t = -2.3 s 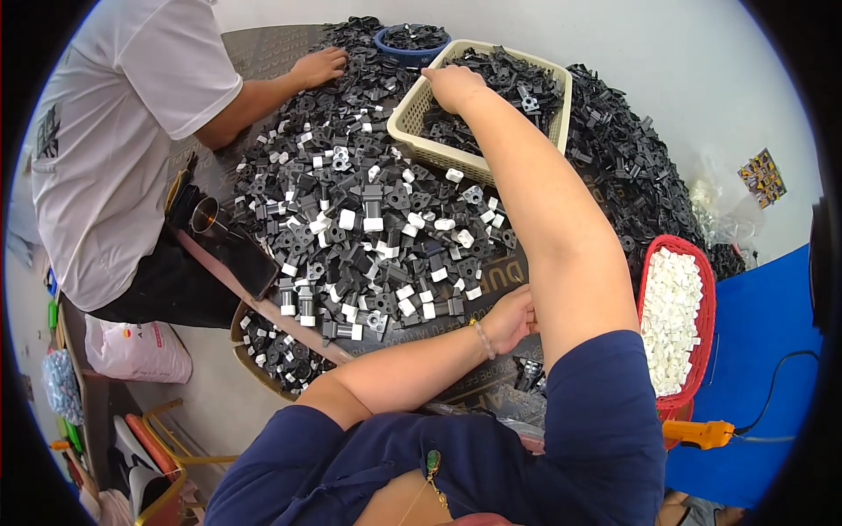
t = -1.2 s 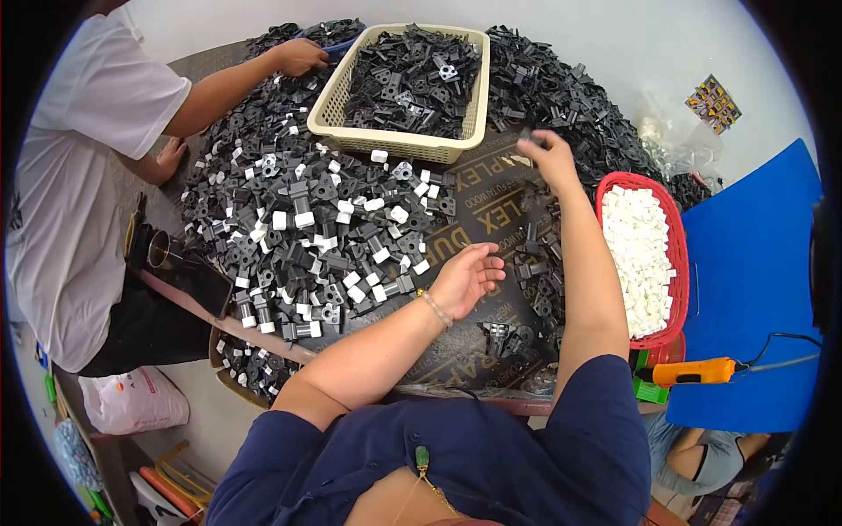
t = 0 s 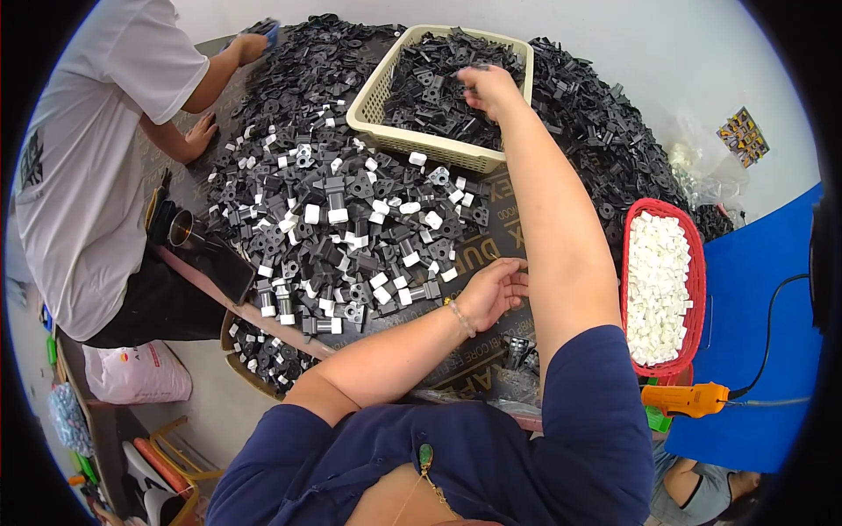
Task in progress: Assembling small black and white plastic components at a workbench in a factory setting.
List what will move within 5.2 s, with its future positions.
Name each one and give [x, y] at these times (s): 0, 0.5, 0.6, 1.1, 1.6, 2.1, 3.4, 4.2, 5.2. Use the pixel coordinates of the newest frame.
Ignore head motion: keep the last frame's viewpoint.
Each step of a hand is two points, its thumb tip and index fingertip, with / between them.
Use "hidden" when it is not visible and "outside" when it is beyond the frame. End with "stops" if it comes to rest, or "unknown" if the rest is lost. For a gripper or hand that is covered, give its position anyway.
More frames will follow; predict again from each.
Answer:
black plastic bracket half: [471, 76] [543, 77] [565, 102] [596, 144] [543, 260] [517, 269] [533, 282] [539, 286] [519, 266]
black plastic bracket half: hidden hidden hidden hidden hidden [578, 269] [552, 285] [546, 285] [516, 263]
left hand: [515, 261]/[527, 265] [513, 262]/[523, 265] [514, 261]/[524, 263] [531, 264]/[533, 254] [524, 248]/[535, 239] [507, 245]/[524, 246] [531, 273]/[538, 264] [532, 293]/[537, 281] [531, 277]/[522, 246]
right hand: [466, 76]/[466, 79] [530, 84]/[529, 72] [560, 111]/[562, 99] [583, 159]/[587, 141] [546, 274]/[544, 229] [575, 296]/[579, 284] [550, 293]/[561, 267] [552, 294]/[553, 280] [545, 288]/[548, 273]

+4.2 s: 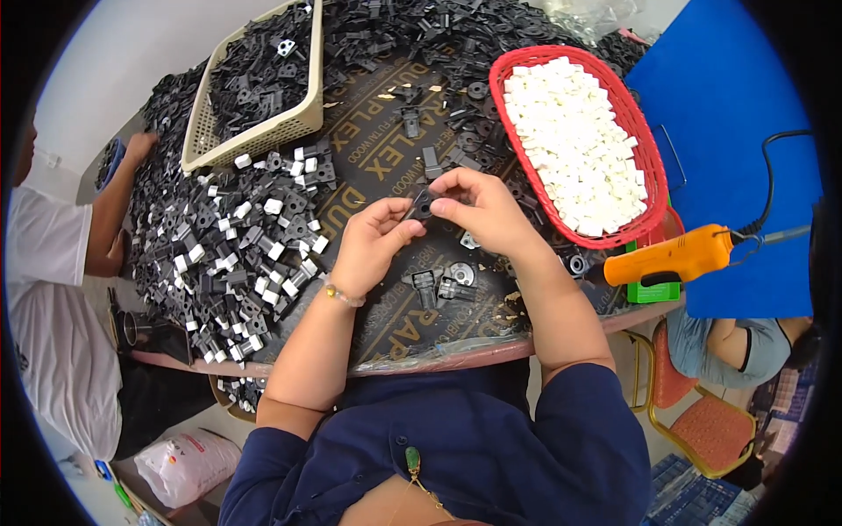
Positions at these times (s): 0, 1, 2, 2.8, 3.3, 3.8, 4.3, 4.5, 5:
black plastic bracket half: [417, 208] [378, 200] [245, 248] hidden hidden hidden hidden hidden hidden
black plastic bracket half: [424, 203] [373, 199] [245, 246] hidden hidden hidden hidden hidden hidden
white plastic cap: hidden [414, 203] [245, 272] hidden hidden hidden hidden hidden hidden
black plastic bracket half: hidden hidden hidden [396, 198] [357, 174] [375, 187] [384, 192] [393, 196] [409, 205]
black plastic bracket half: hidden hidden hidden hidden hidden hidden [475, 175] [458, 179] [419, 204]
black plastic bracket half: [424, 287] [424, 287] [424, 287] [424, 287] [424, 287] [416, 256] [408, 263] stops
left hand: [411, 220]/[414, 204] [394, 204]/[374, 177] [353, 185]/[378, 185] [392, 195]/[398, 175] [359, 183]/[367, 152] [375, 192]/[375, 162] [375, 190]/[386, 168] [387, 196]/[393, 173] [403, 211]/[408, 186]
right hand: [434, 209]/[432, 193] [416, 208]/[415, 190] [253, 222]/[254, 176] [552, 147]/[558, 128] [558, 163]/[564, 153] [428, 274]/[416, 244] [479, 199]/[483, 181] [456, 192]/[456, 166] [419, 206]/[421, 179]

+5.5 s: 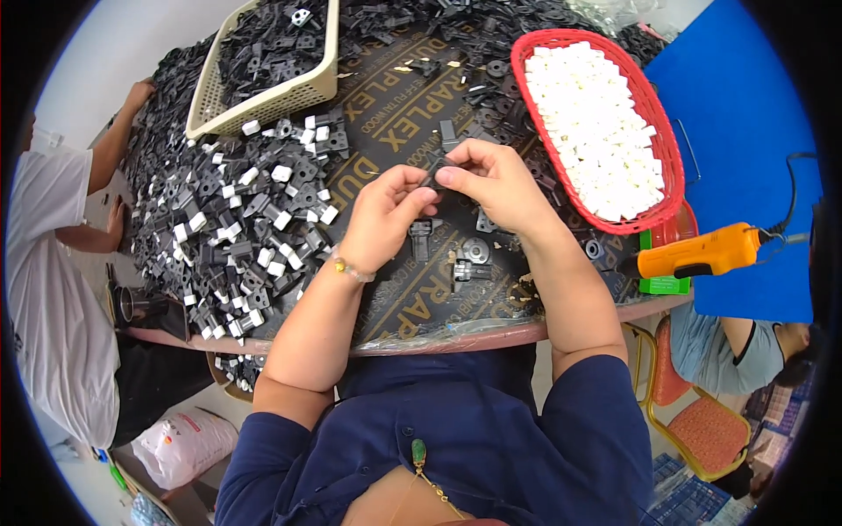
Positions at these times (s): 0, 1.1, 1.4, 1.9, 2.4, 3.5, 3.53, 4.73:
black plastic bracket half: [430, 183] [389, 163] [388, 164] [315, 142] hidden hidden hidden hidden
black plastic bracket half: [437, 176] [383, 162] [383, 163] [315, 139] hidden hidden hidden hidden
white plastic cap: hidden [424, 175] [425, 175] [319, 169] hidden hidden hidden hidden
black plastic bracket half: hidden hidden hidden hidden [358, 71] [390, 168] [386, 164] [423, 208]
black plastic bracket half: hidden hidden hidden hidden hidden [467, 190] [473, 188] [430, 201]
left hand: [429, 193]/[431, 183] [405, 173]/[381, 148] [408, 175]/[380, 152] [393, 158]/[426, 162] [402, 180]/[406, 181] [369, 156]/[396, 144] [368, 153]/[392, 139] [417, 202]/[430, 189]
right hand: [441, 176]/[442, 172] [424, 183]/[420, 164] [420, 182]/[424, 165] [311, 188]/[310, 118] [360, 73]/[367, 66] [467, 192]/[459, 165] [480, 203]/[471, 180] [437, 194]/[432, 173]

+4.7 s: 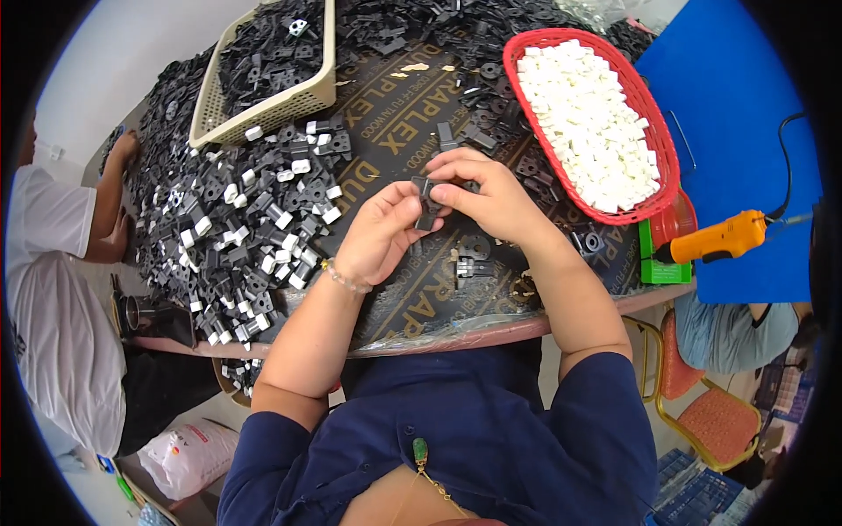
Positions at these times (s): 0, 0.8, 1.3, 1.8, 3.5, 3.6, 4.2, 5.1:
black plastic bracket half: [424, 206] [399, 171] [387, 177] [386, 180] hidden hidden hidden hidden
black plastic bracket half: [430, 200] [400, 176] [381, 177] [381, 179] hidden hidden hidden hidden
white plastic cap: hidden hidden [531, 134] [432, 191] hidden hidden hidden hidden
black plastic bracket half: [446, 137] [446, 137] [446, 137] [446, 137] [447, 140] [446, 142] [383, 169] [402, 185]
black plastic bracket half: hidden hidden hidden hidden hidden hidden [493, 180] [414, 180]
left hand: [417, 200]/[429, 188] [401, 193]/[399, 180] [394, 188]/[378, 159] [402, 193]/[378, 164] [404, 187]/[398, 169] [408, 188]/[400, 167] [385, 176]/[392, 155] [394, 183]/[402, 167]
right hand: [437, 193]/[431, 173] [567, 144]/[570, 137] [533, 143]/[528, 126] [428, 205]/[421, 157] [448, 166]/[441, 128] [441, 166]/[438, 130] [506, 202]/[498, 167] [427, 208]/[426, 175]

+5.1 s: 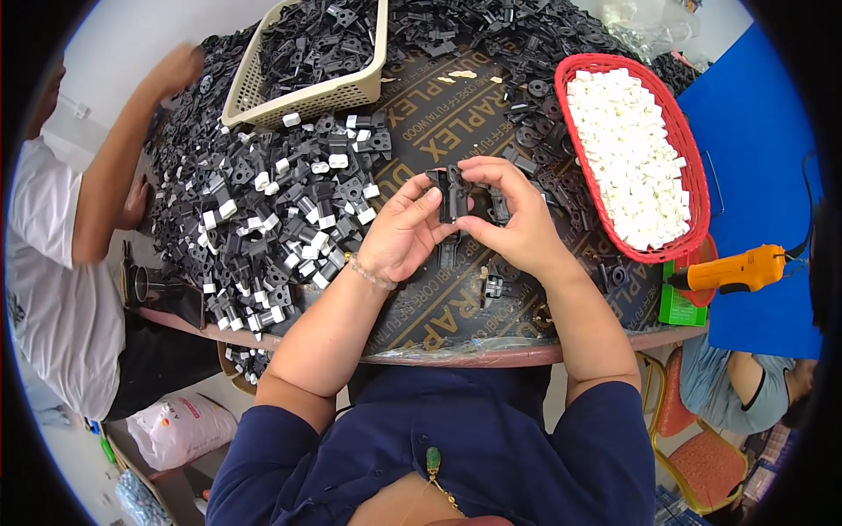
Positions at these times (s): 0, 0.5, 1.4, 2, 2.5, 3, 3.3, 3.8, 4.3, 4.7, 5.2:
black plastic bracket half: [445, 195] [446, 188] [468, 180] [432, 181] [427, 183] [435, 189] [451, 193] [348, 131] [317, 131] hidden hidden
black plastic bracket half: [458, 192] [455, 192] [470, 185] [427, 180] [422, 181] [432, 188] [449, 190] [350, 127] [319, 127] hidden hidden
white plastic cap: hidden hidden hidden [578, 157] [472, 200] [462, 209] [467, 226] [350, 159] [304, 152] hidden hidden
left hand: [436, 191]/[444, 176] [453, 205]/[463, 176] [458, 208]/[455, 189] [441, 197]/[422, 160] [444, 198]/[423, 158] [449, 204]/[429, 156] [449, 212]/[447, 162] [405, 170]/[436, 168] [409, 177]/[432, 169] [411, 181]/[426, 171] [464, 228]/[462, 192]
right hand: [467, 222]/[470, 188] [468, 219]/[461, 176] [625, 170]/[628, 159] [571, 168]/[574, 142] [468, 210]/[462, 188] [461, 214]/[463, 200] [457, 230]/[465, 168] [345, 172]/[346, 112] [321, 150]/[315, 114] [487, 206]/[471, 177] [498, 173]/[500, 142]

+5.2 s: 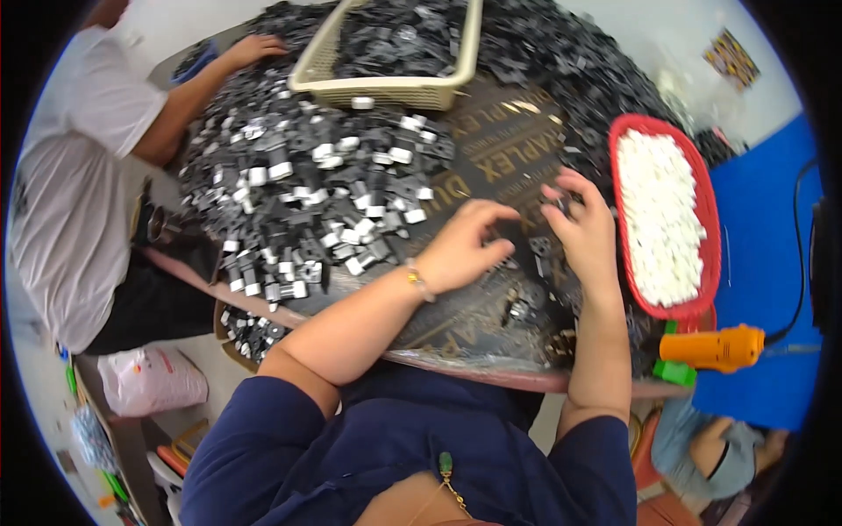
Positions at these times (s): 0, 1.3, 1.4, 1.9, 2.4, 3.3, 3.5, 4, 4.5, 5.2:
black plastic bracket half: [500, 260] [492, 222] [499, 218] [502, 218] [523, 221] [510, 217] [507, 204] [476, 190] [500, 209] hidden
black plastic bracket half: [566, 201] [507, 227] [511, 220] [507, 217] [526, 219] [503, 212] [502, 199] [468, 188] [495, 207] hidden
white plastic cap: hidden hidden hidden hidden hidden hidden [600, 199] [499, 215] [511, 238] hidden
left hand: [507, 251]/[513, 218] [499, 240]/[499, 196] [502, 240]/[507, 195] [492, 216]/[498, 200] [508, 238]/[516, 216] [494, 222]/[504, 208] [496, 220]/[494, 189] [486, 207]/[468, 167] [496, 214]/[492, 186] [454, 193]/[480, 202]
right hand: [550, 209]/[558, 182] [516, 239]/[518, 207] [520, 236]/[523, 204] [515, 234]/[522, 202] [522, 238]/[524, 207] [646, 214]/[645, 207] [611, 200]/[608, 185] [503, 219]/[503, 203] [506, 236]/[511, 183] [346, 194]/[346, 132]

